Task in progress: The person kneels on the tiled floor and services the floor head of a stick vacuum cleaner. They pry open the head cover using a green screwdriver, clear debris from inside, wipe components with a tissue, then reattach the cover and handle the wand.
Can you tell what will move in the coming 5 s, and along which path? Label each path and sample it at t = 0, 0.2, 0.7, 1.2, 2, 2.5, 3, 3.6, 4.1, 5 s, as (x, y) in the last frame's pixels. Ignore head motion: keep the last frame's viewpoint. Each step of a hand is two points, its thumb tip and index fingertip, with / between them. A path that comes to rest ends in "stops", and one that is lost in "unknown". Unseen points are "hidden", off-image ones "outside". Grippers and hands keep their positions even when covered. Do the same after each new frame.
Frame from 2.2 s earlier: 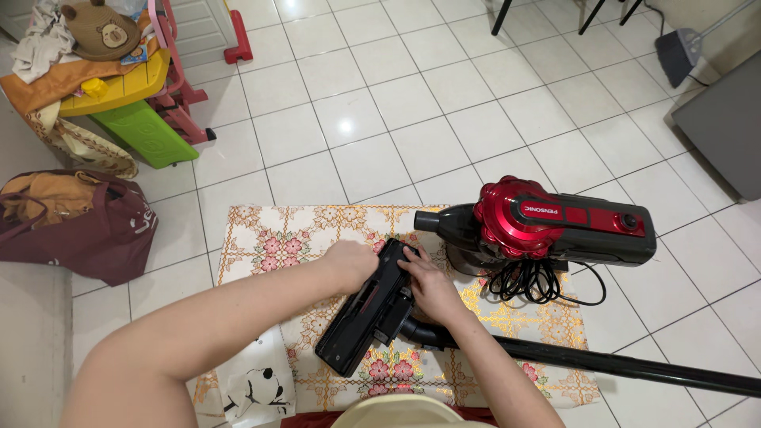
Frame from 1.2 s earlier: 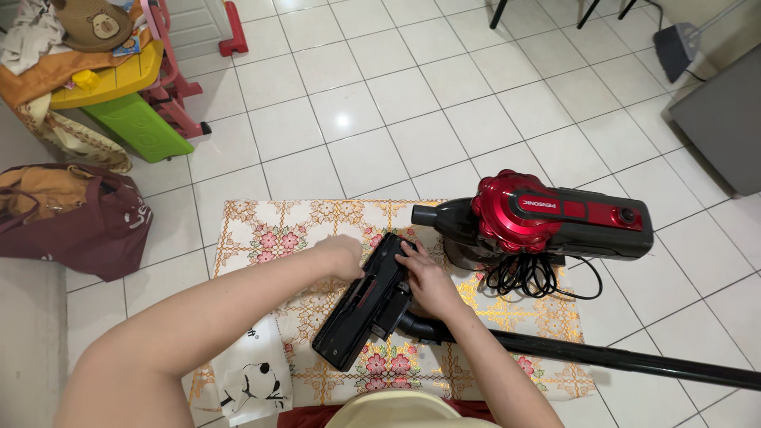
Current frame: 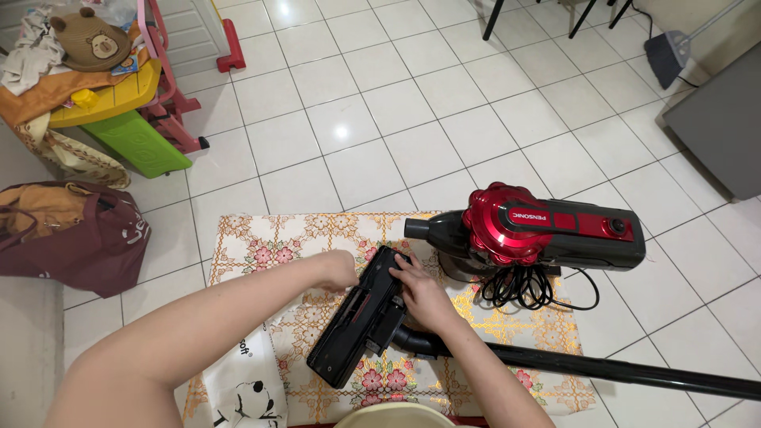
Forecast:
green-handled screwdriver: hidden hidden hidden hidden (360, 291) (352, 278) (343, 264) (331, 282) stops
black vacuum floor head with wand: (359, 317) (359, 318) (359, 318) (359, 318) (360, 317) (364, 319) (371, 310) (369, 312) (372, 312) (378, 303)
left hand: (356, 284)/(343, 290) (353, 289)/(341, 281) (353, 292)/(339, 283) (342, 296)/(341, 294) (359, 290)/(343, 300) (350, 298)/(349, 296) (340, 277)/(335, 273) (318, 261)/(317, 249) (306, 261)/(309, 259) (349, 309)/(355, 304)
right hand: (407, 290)/(391, 271) (405, 290)/(391, 273) (406, 289)/(392, 271) (406, 290)/(392, 273) (409, 289)/(393, 271) (411, 291)/(397, 273) (414, 293)/(404, 271) (379, 359)/(384, 304) (386, 360)/(381, 310) (389, 351)/(383, 306)

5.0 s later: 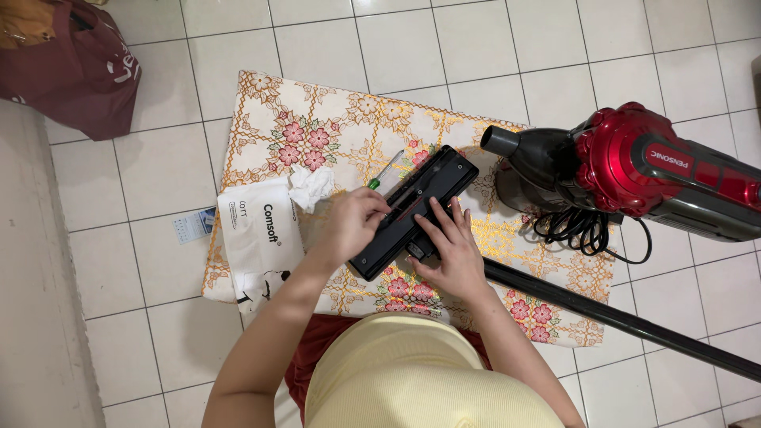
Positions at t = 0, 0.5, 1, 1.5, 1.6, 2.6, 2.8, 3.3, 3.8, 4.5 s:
green-handled screwdriver: (377, 180) (377, 180) (377, 180) (377, 180) (377, 180) (371, 186) (371, 181) (366, 199) (373, 209) (373, 206)
left hand: (380, 213)/(388, 208) (387, 219)/(398, 207) (384, 221)/(396, 208) (386, 223)/(406, 207) (386, 222)/(404, 202) (357, 212)/(354, 187) (357, 197)/(352, 183) (356, 199)/(346, 177) (368, 210)/(359, 188) (370, 205)/(361, 183)

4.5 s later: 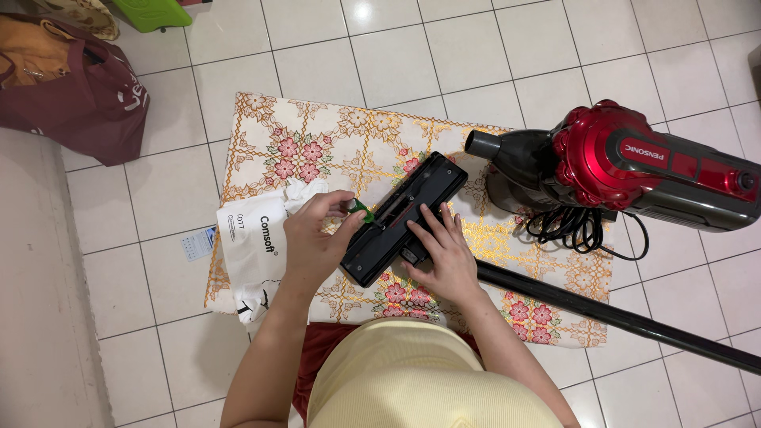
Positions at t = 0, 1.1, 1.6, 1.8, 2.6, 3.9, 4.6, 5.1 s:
green-handled screwdriver: (361, 212) hidden hidden hidden (396, 170) (358, 202) (365, 206) (374, 209)
left hand: (361, 212)/(351, 191) (384, 219)/(382, 199) (378, 213)/(386, 197) (382, 211)/(383, 194) (383, 198)/(374, 182) (368, 210)/(350, 188) (363, 207)/(358, 182) (362, 208)/(365, 192)

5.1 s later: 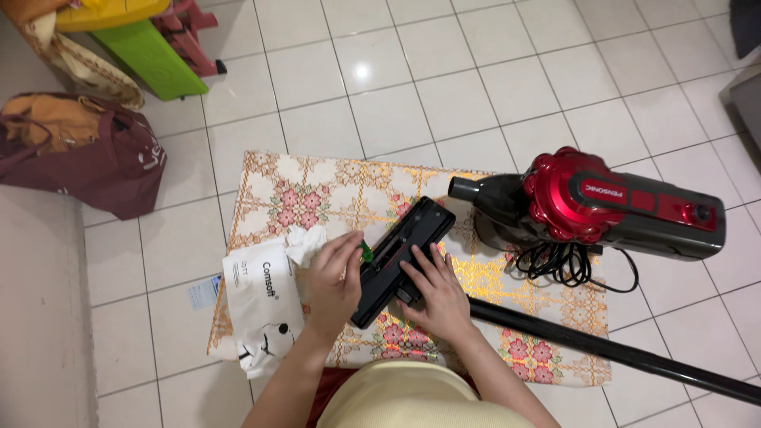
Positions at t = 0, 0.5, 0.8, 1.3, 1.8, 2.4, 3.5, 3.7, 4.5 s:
green-handled screwdriver: (366, 252) (446, 261) (439, 264) (348, 234) (355, 245) (366, 254) hidden hidden hidden
black vacuum floor head with wand: (396, 262) (395, 245) (396, 246) (397, 260) stops
left hand: (356, 252)/(359, 237) (422, 291)/(431, 254) (422, 275)/(430, 255) (358, 244)/(333, 211) (366, 250)/(345, 227) (363, 245)/(363, 229) (376, 222)/(386, 239) (372, 223)/(382, 230) (391, 228)/(395, 244)
right hand: (401, 303)/(403, 262) (409, 301)/(410, 265) (408, 309)/(414, 275) (402, 303)/(404, 263) stops

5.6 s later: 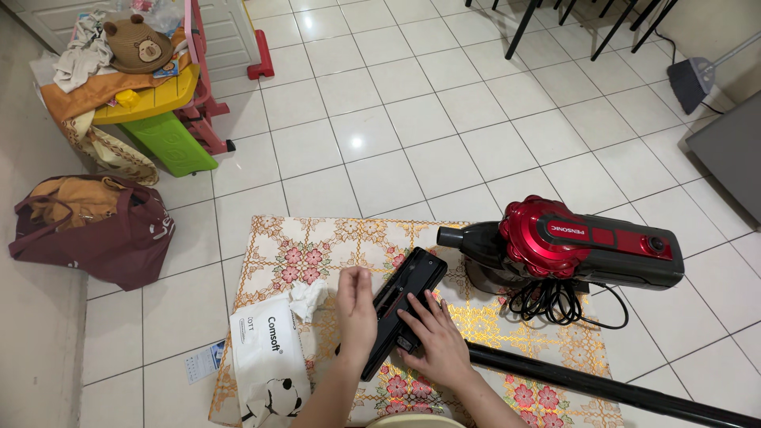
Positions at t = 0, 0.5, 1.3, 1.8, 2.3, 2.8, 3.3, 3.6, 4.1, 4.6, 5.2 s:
left hand: (364, 274)/(371, 279) (368, 268)/(374, 273) (379, 270)/(382, 278) (376, 264)/(378, 273) (384, 266)/(380, 289) (381, 266)/(383, 286) (371, 269)/(375, 276) (383, 268)/(379, 298) (368, 269)/(374, 289) (380, 264)/(376, 287) (387, 274)/(386, 301)

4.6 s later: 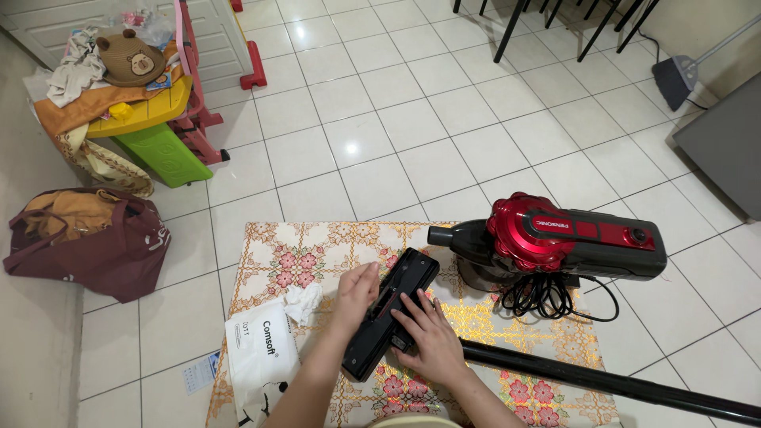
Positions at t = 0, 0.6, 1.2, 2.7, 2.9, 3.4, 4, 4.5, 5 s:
left hand: (373, 265)/(370, 289) (380, 275)/(380, 302) (355, 270)/(367, 287) (369, 281)/(363, 307) (362, 273)/(365, 295) (356, 283)/(368, 308) (329, 271)/(339, 284) (353, 264)/(361, 291) (353, 272)/(356, 295)

